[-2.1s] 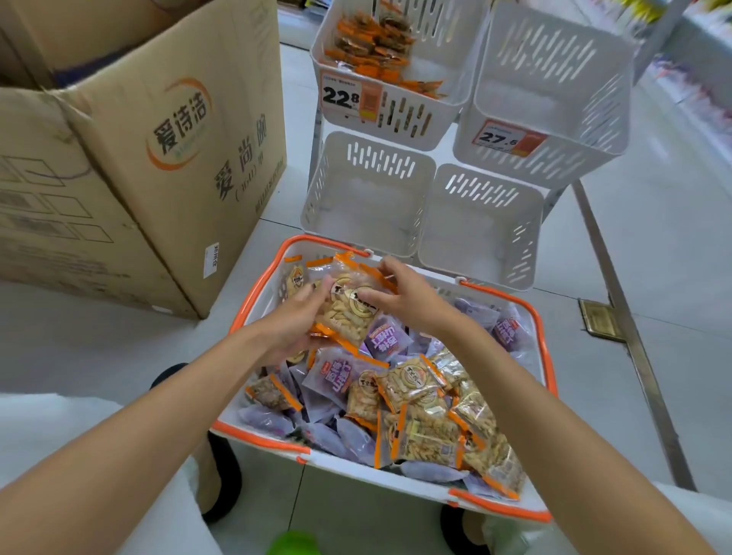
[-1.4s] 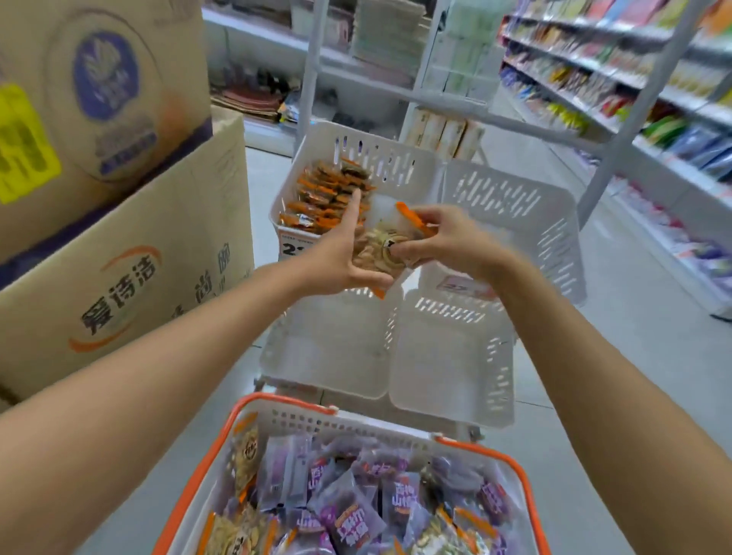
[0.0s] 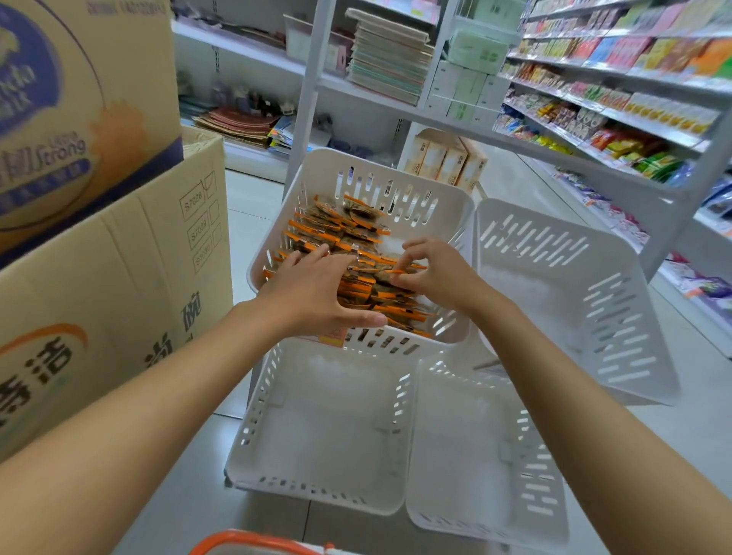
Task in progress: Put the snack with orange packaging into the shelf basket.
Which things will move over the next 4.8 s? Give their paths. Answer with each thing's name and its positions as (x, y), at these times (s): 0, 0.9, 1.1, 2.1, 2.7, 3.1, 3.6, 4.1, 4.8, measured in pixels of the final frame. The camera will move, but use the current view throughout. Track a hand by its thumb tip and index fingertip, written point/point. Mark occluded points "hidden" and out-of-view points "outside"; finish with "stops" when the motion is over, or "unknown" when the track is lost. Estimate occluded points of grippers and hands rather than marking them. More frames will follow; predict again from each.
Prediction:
orange snack packets: (383, 280) (397, 290) (397, 290) hidden hidden hidden hidden hidden hidden
orange snack packets: hidden outside outside outside outside outside (445, 296) (395, 236) (393, 246)
left hand: (385, 321)/(358, 254) (373, 531)/(351, 471) outside outside outside outside (454, 365)/(410, 246) (365, 266)/(350, 230) (362, 258)/(349, 235)
right hand: (387, 279)/(391, 277) (390, 549)/(379, 510) outside outside outside outside (440, 314)/(442, 279) (388, 246)/(401, 229) (387, 257)/(392, 220)

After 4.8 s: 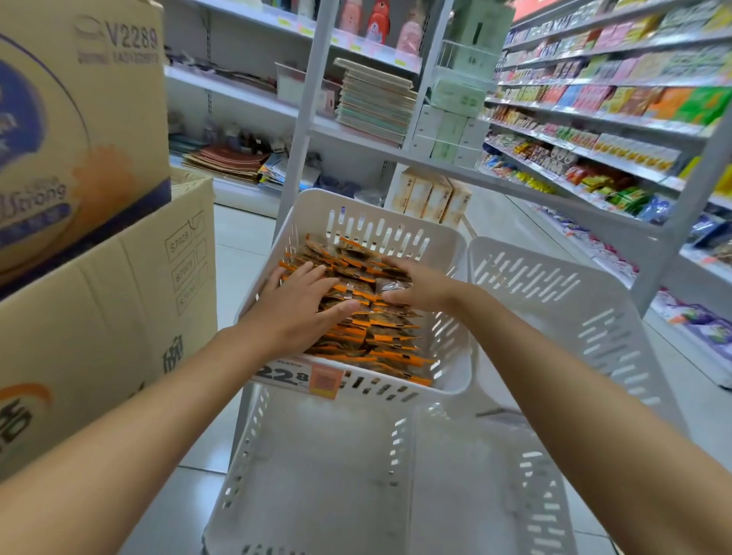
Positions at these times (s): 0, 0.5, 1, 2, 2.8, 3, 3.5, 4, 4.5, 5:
orange snack packets: (387, 285) (406, 300) hidden hidden hidden hidden hidden hidden hidden hidden
orange snack packets: hidden hidden outside outside outside outside outside outside outside (356, 491)
left hand: (356, 301)/(342, 274) (391, 433)/(377, 412) outside outside outside outside outside outside outside (332, 474)/(352, 438)
right hand: (381, 296)/(384, 258) (411, 462)/(398, 416) outside outside outside outside outside outside outside (350, 456)/(349, 433)

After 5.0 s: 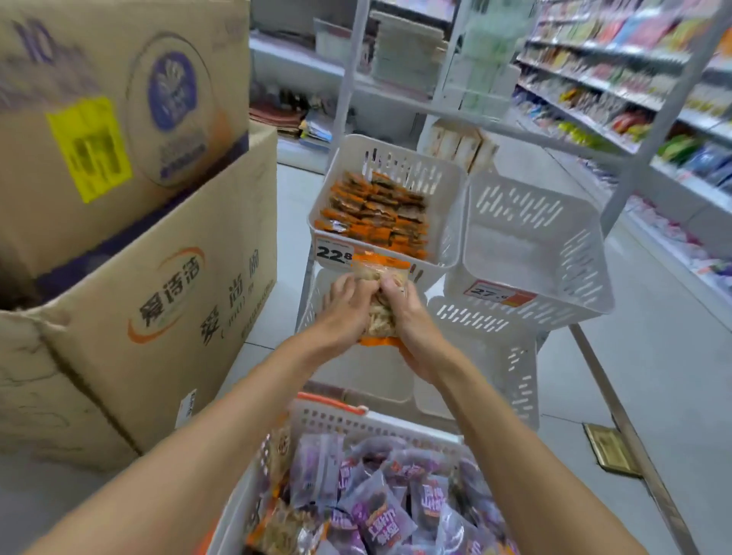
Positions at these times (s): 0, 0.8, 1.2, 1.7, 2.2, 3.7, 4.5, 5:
orange snack packets: (380, 300) (349, 200) (343, 214) (339, 202) stops
orange snack packets: hidden hidden hidden (277, 459) (277, 459) (252, 481) (327, 485) (405, 483)
left hand: (368, 273)/(379, 281) (334, 188)/(334, 162) (333, 202)/(329, 169) (343, 268)/(346, 256) (269, 471)/(275, 454) (265, 493)/(252, 455) (335, 463)/(332, 439) (424, 485)/(412, 460)
right hand: (377, 275)/(377, 278) (341, 186)/(365, 175) (338, 211)/(359, 176) (375, 267)/(379, 241) (301, 537)/(312, 496) (294, 493)/(284, 462) (345, 465)/(359, 519) (422, 507)/(431, 530)

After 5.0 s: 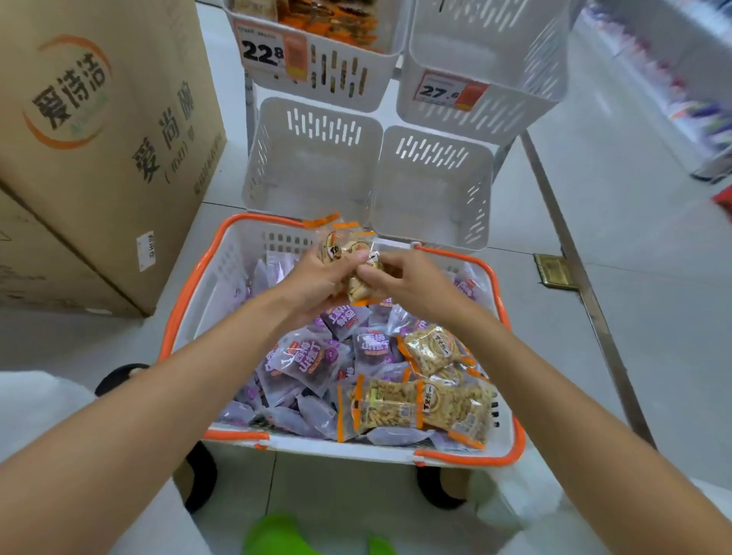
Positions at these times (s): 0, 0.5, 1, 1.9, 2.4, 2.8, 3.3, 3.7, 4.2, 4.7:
orange snack packets: (349, 259) (325, 288) (330, 273) (314, 88) (310, 48) outside (309, 5) outside stops
orange snack packets: hidden hidden hidden hidden hidden hidden hidden hidden (424, 349) (367, 298)
left hand: (365, 255)/(358, 246) (335, 283)/(329, 273) (313, 240)/(314, 247) (304, 40)/(302, 59) outside/(275, 19) outside outside (320, 83)/(314, 71) (381, 294)/(379, 274) (378, 317)/(382, 305)
right hand: (361, 267)/(372, 288) (394, 319)/(414, 322) (336, 275)/(356, 244) (306, 57)/(302, 69) (288, 40)/outside outside outside (349, 85)/(351, 44) (440, 368)/(440, 334) (426, 340)/(438, 295)

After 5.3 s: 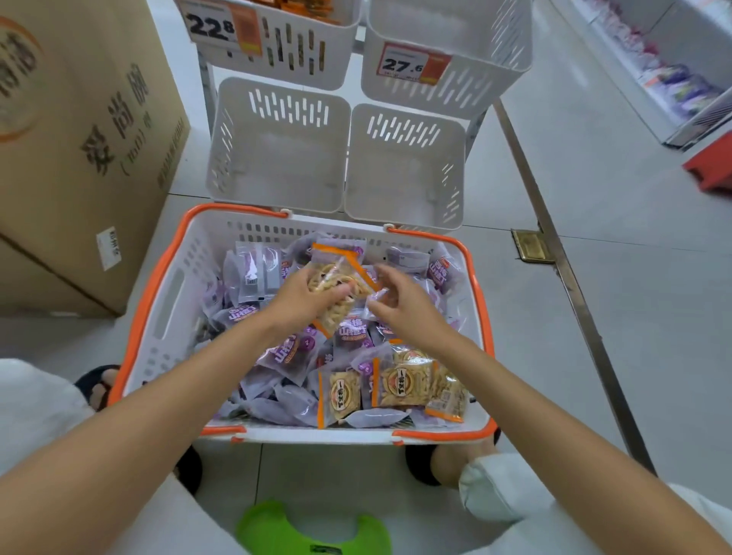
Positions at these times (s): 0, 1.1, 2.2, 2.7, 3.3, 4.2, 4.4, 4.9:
orange snack packets: (336, 286) outside outside stops
orange snack packets: hidden hidden hidden (446, 386) (371, 293) (344, 313) (346, 300) (357, 257)
left hand: (350, 286)/(341, 275) outside (227, 6)/outside (344, 280)/(347, 269) (384, 326)/(387, 301) (345, 329)/(340, 300) (345, 307)/(346, 287) (356, 259)/(347, 244)
right hand: (364, 302)/(370, 268) outside outside (410, 324)/(408, 300) (410, 281)/(392, 303) (427, 353)/(429, 343) (421, 294)/(422, 277) (403, 225)/(404, 224)

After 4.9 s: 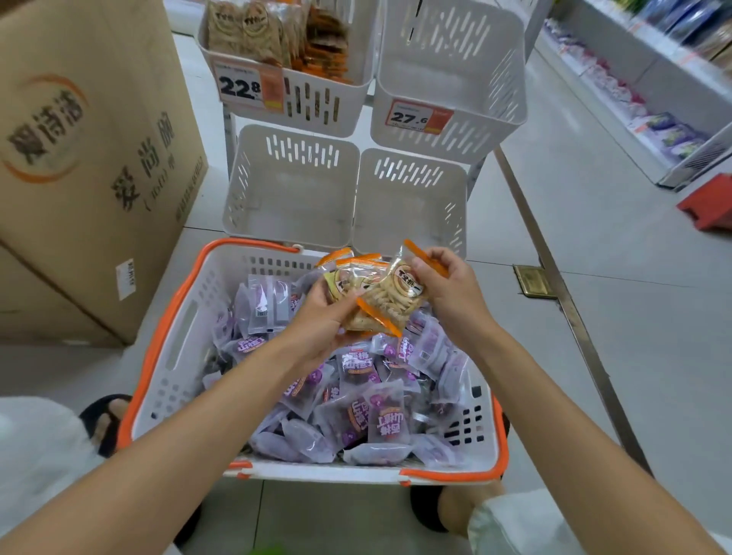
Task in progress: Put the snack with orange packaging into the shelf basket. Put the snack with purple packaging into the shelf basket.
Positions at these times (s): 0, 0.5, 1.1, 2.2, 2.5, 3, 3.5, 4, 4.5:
orange snack packets: (366, 293) (334, 217) (334, 9) (314, 50) (311, 39) stops
purple snack packets: hidden hidden hidden hidden hidden hidden (258, 302) (279, 302) (359, 185)
left hand: (365, 295)/(356, 280) (345, 231)/(325, 200) outside (282, 57)/outside (284, 39)/outside (275, 269)/(277, 256) (269, 320)/(257, 313) (282, 307)/(288, 300) (360, 223)/(351, 165)
right hand: (411, 263)/(411, 263) (336, 169)/(361, 171) outside/(323, 8) (302, 66)/(316, 20) (299, 63)/outside (341, 320)/(348, 316) (298, 301)/(295, 279) (302, 305)/(309, 292) (354, 198)/(363, 167)

